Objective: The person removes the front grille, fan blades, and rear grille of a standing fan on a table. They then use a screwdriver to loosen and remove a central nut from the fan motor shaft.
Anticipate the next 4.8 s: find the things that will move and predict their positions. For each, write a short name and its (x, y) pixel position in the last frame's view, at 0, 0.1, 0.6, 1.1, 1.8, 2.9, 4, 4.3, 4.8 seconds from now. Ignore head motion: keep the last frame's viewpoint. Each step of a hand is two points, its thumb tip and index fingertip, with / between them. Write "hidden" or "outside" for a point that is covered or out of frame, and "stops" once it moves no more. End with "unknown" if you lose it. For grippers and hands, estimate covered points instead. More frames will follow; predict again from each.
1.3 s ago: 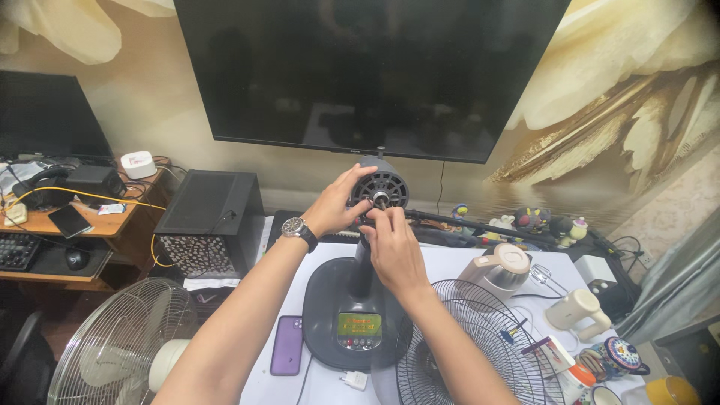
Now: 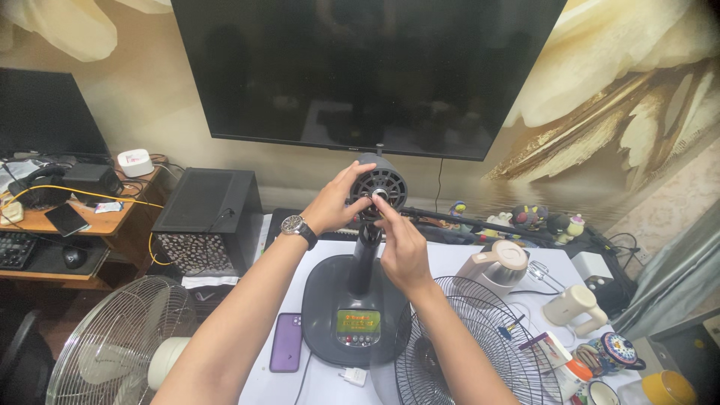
left hand: (367, 202)/(372, 166) (368, 201)/(372, 165) (367, 202)/(372, 165) (367, 200)/(372, 164) (367, 201)/(372, 164) (367, 200)/(370, 163) (364, 200)/(360, 187) (364, 199)/(364, 191) (365, 201)/(364, 195)
right hand: (385, 224)/(378, 199) (383, 222)/(378, 200) (377, 224)/(378, 203) (370, 223)/(371, 209) (370, 227)/(373, 212) (376, 225)/(375, 213) (384, 228)/(382, 214) (384, 228)/(379, 213) (373, 235)/(372, 223)

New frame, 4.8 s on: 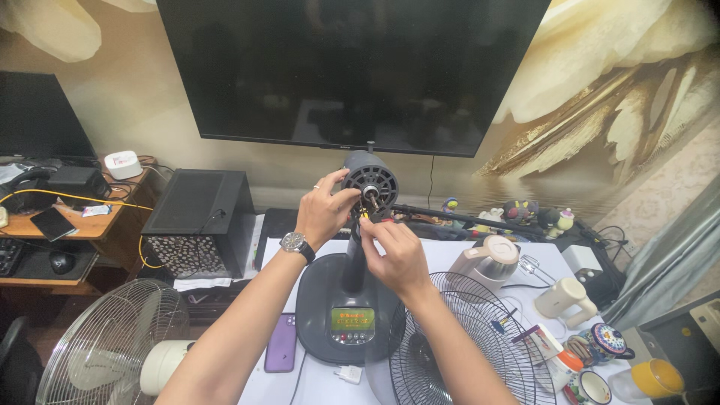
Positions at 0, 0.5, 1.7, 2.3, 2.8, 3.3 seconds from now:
right hand: (364, 235)/(364, 223) (355, 237)/(361, 222) (363, 229)/(365, 215) (360, 231)/(364, 220) (369, 225)/(364, 212) (365, 227)/(369, 207)

